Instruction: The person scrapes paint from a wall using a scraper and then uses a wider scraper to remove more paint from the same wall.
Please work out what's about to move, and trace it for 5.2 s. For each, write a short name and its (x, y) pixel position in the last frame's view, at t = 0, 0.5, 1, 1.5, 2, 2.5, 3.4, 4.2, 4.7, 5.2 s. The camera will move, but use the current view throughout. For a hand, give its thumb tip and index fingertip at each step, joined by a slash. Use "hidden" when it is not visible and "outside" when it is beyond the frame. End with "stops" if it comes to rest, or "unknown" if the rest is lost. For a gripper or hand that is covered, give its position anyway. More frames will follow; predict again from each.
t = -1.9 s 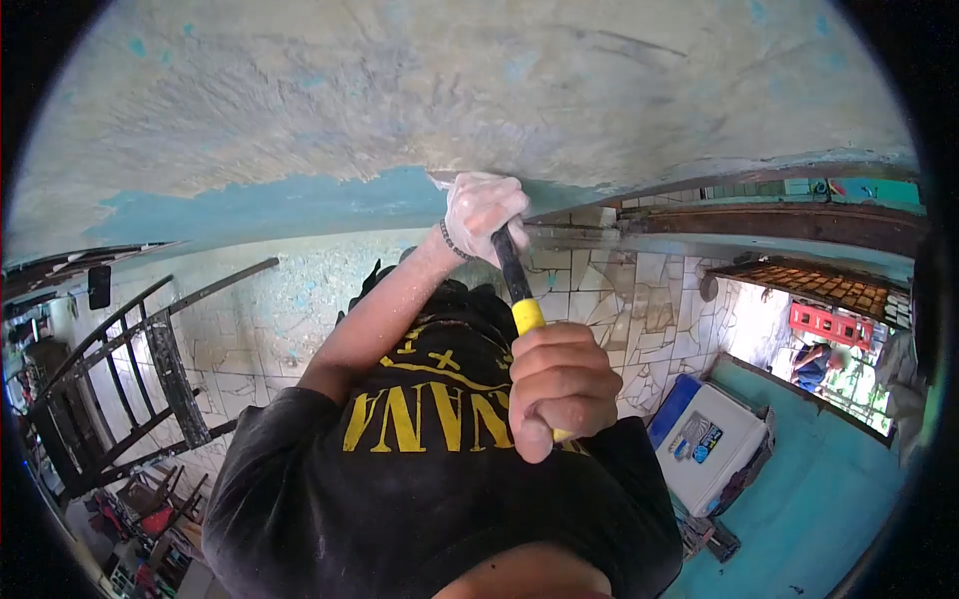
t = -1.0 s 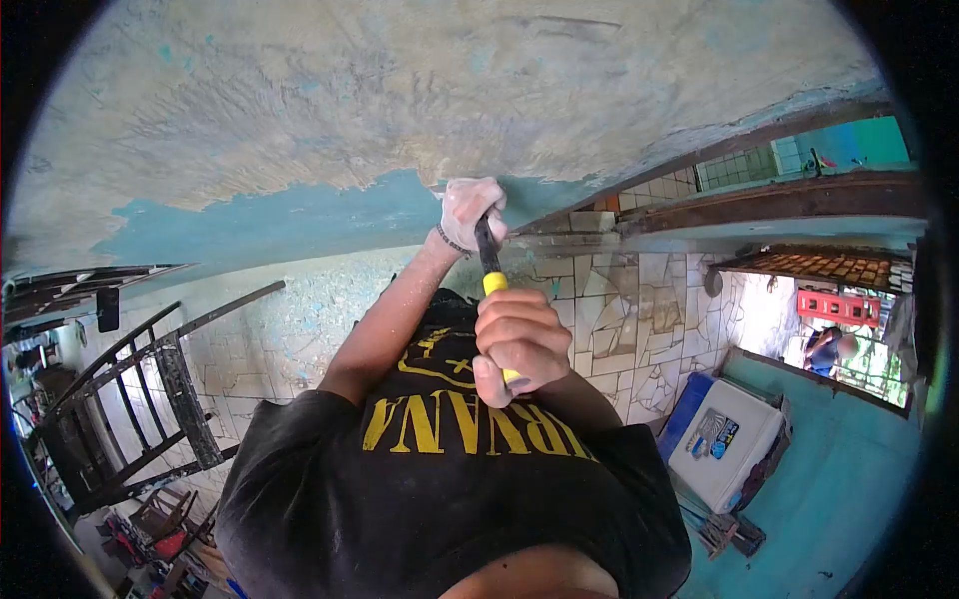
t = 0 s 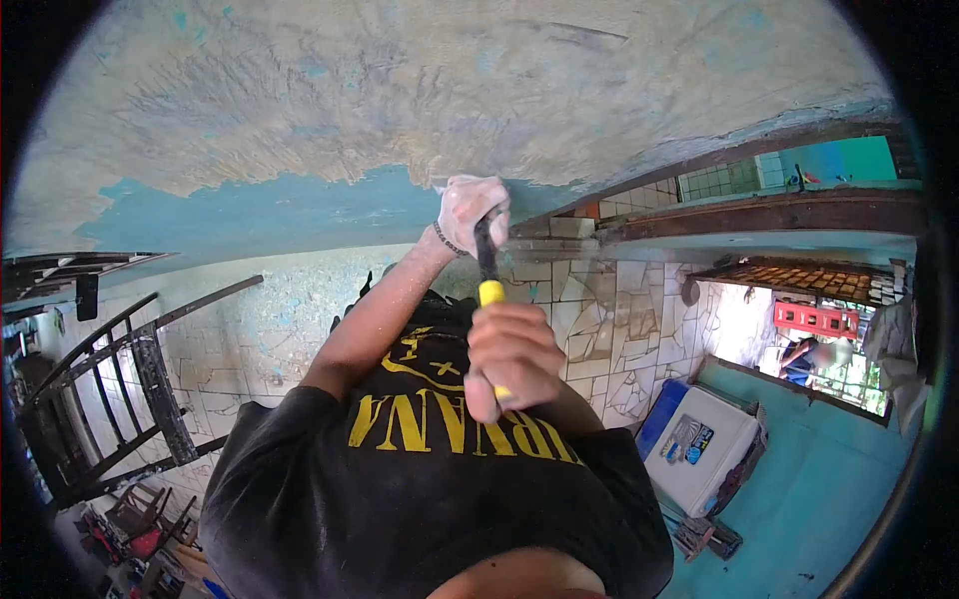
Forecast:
paint scraper with black and yellow handle: (487, 262) (510, 263) (493, 260) (486, 258) (508, 268) (508, 251) (515, 259) (487, 257) (444, 261) (421, 245)
left hand: (503, 214)/(496, 210) (516, 212)/(513, 209) (497, 220)/(486, 214) (495, 223)/(485, 220) (510, 219)/(506, 213) (519, 218)/(505, 213) (519, 222)/(507, 214) (488, 209)/(481, 203) (462, 213)/(454, 207) (447, 211)/(440, 209)
right hand: (472, 370)/(491, 365) (512, 377)/(527, 364) (499, 343)/(511, 339) (481, 329)/(493, 327) (508, 360)/(524, 357) (507, 322)/(524, 322) (517, 354)/(531, 353) (509, 332)/(523, 334) (437, 371)/(449, 362) (395, 317)/(407, 311)

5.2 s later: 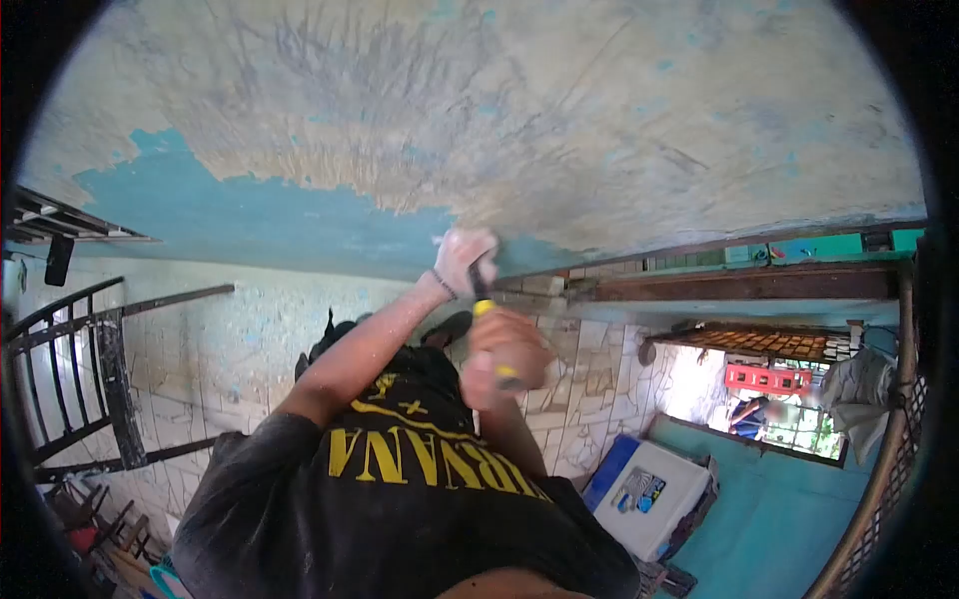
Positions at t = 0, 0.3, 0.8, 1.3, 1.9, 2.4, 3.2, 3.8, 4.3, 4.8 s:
paint scraper with black and yellow handle: (479, 291) (537, 312) (511, 295) (517, 303) (512, 303) (524, 309) (490, 305) (480, 304) (496, 301) (493, 301)
left hand: (488, 260)/(483, 258) (531, 275)/(524, 261) (512, 260)/(507, 256) (509, 258)/(508, 257) (510, 269)/(504, 262) (521, 269)/(517, 263) (490, 261)/(490, 256) (489, 259)/(483, 252) (495, 263)/(490, 259) (496, 262)/(487, 256)
right hand: (479, 355)/(484, 351) (581, 432)/(570, 414) (515, 379)/(522, 375) (542, 395)/(537, 394) (519, 378)/(531, 380) (540, 391)/(537, 389) (494, 385)/(511, 387) (483, 377)/(488, 372) (521, 389)/(522, 384) (505, 388)/(508, 383)

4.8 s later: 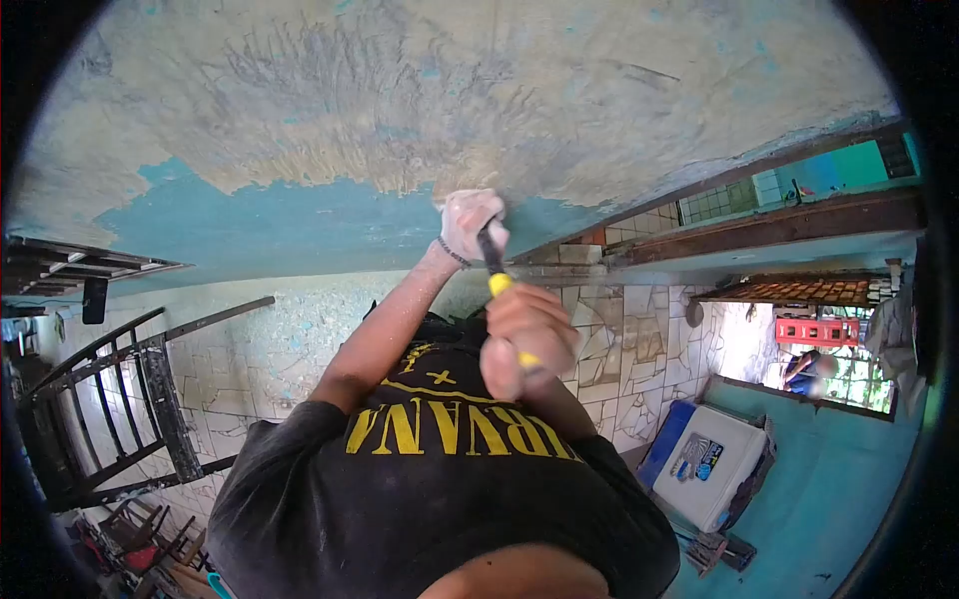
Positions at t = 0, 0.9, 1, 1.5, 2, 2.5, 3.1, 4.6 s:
paint scraper with black and yellow handle: (493, 259) (474, 270) (476, 274) (484, 274) (506, 284) (518, 273) (479, 260) (475, 282)
left hand: (501, 224)/(491, 219) (479, 224)/(475, 219) (486, 227)/(482, 221) (491, 228)/(482, 222) (511, 227)/(506, 223) (515, 223)/(510, 214) (488, 223)/(485, 219) (487, 216)/(487, 207)
right hand: (501, 339)/(508, 336) (468, 365)/(489, 364) (477, 383)/(496, 376) (496, 365)/(505, 356) (510, 391)/(529, 392) (531, 385)/(534, 366) (471, 334)/(491, 333) (447, 411)/(477, 410)

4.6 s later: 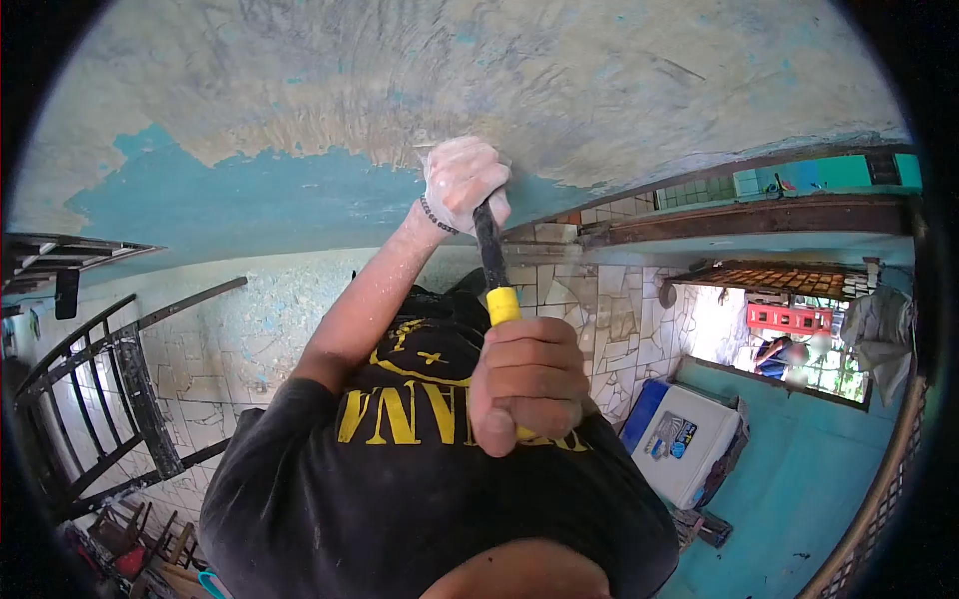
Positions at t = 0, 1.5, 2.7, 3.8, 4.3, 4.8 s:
paint scraper with black and yellow handle: (493, 261) (451, 251) (431, 253) (454, 247) (446, 251) (419, 262)
left hand: (494, 193)/(497, 184) (458, 204)/(451, 193) (441, 197)/(435, 188) (457, 196)/(450, 189) (449, 183)/(446, 170) (434, 186)/(422, 174)
right hand: (478, 399)/(505, 395) (453, 340)/(473, 340) (422, 351)/(442, 347) (446, 352)/(473, 355) (437, 370)/(469, 379) (412, 405)/(434, 396)

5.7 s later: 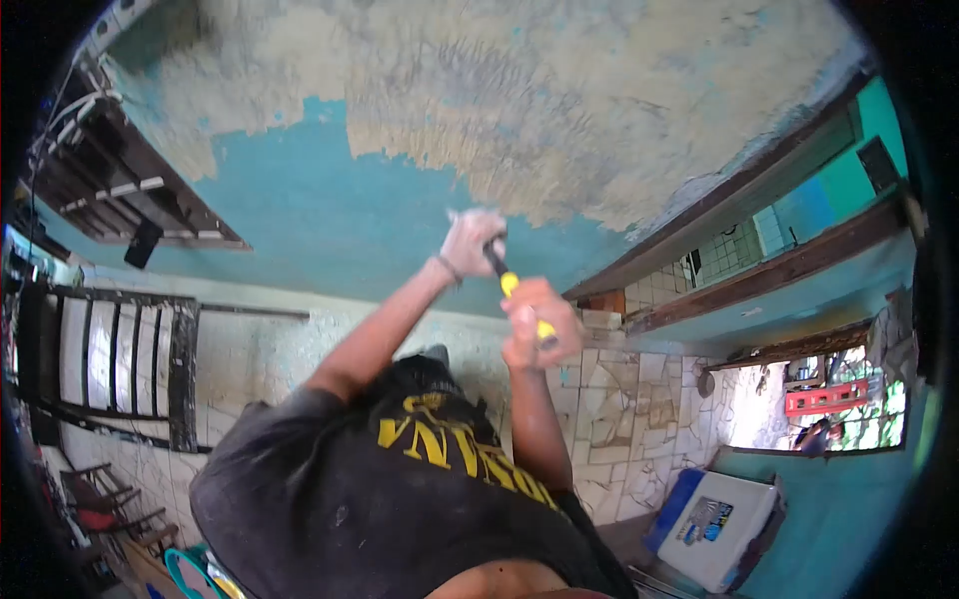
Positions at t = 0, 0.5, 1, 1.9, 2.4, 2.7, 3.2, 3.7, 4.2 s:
paint scraper with black and yellow handle: (499, 265) (489, 308) (325, 114) (339, 99) (340, 114) (325, 163) (326, 165) (329, 168) (338, 161)
left hand: (495, 247)/(496, 238) (497, 285)/(504, 279) (380, 101)/(365, 117) (395, 92)/(377, 105) (389, 98)/(368, 113) (373, 151)/(358, 167) (378, 158)/(364, 171) (384, 164)/(369, 175) (385, 154)/(367, 165)
right hand: (525, 307)/(529, 312) (555, 339)/(541, 351) (267, 90)/(286, 111) (263, 87)/(285, 104) (276, 126)/(303, 142) (274, 170)/(290, 180) (266, 175)/(284, 183) (266, 180)/(284, 182) (283, 177)/(304, 188)

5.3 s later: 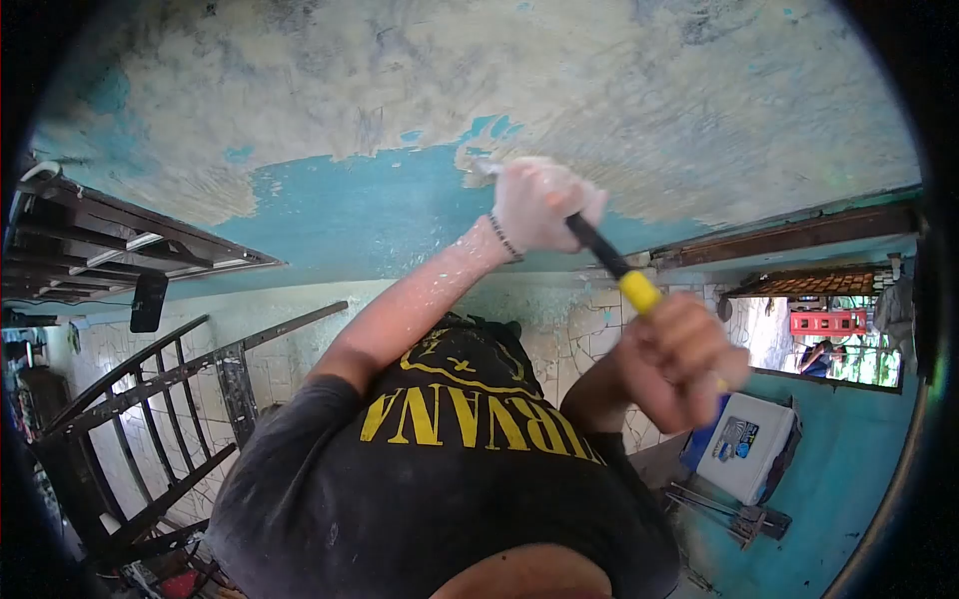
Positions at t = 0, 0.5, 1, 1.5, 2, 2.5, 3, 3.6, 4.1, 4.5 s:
paint scraper with black and yellow handle: (607, 256) (570, 251) (567, 248) (557, 241) (589, 248) (599, 254) (538, 239) (503, 250) (480, 257) (505, 266)
left hand: (598, 202)/(566, 213) (563, 201)/(535, 213) (559, 203)/(535, 217) (543, 200)/(523, 216) (563, 195)/(549, 204) (574, 191)/(550, 207) (535, 195)/(518, 209) (510, 190)/(499, 203) (505, 206)/(490, 218) (523, 194)/(502, 209)
right hand: (711, 397)/(698, 387) (685, 358)/(668, 358) (667, 327)/(658, 330) (651, 294)/(646, 304) (716, 342)/(698, 352) (709, 366)/(692, 374) (592, 309)/(601, 302) (524, 350)/(548, 359) (469, 344)/(498, 359) (544, 406)/(545, 390)

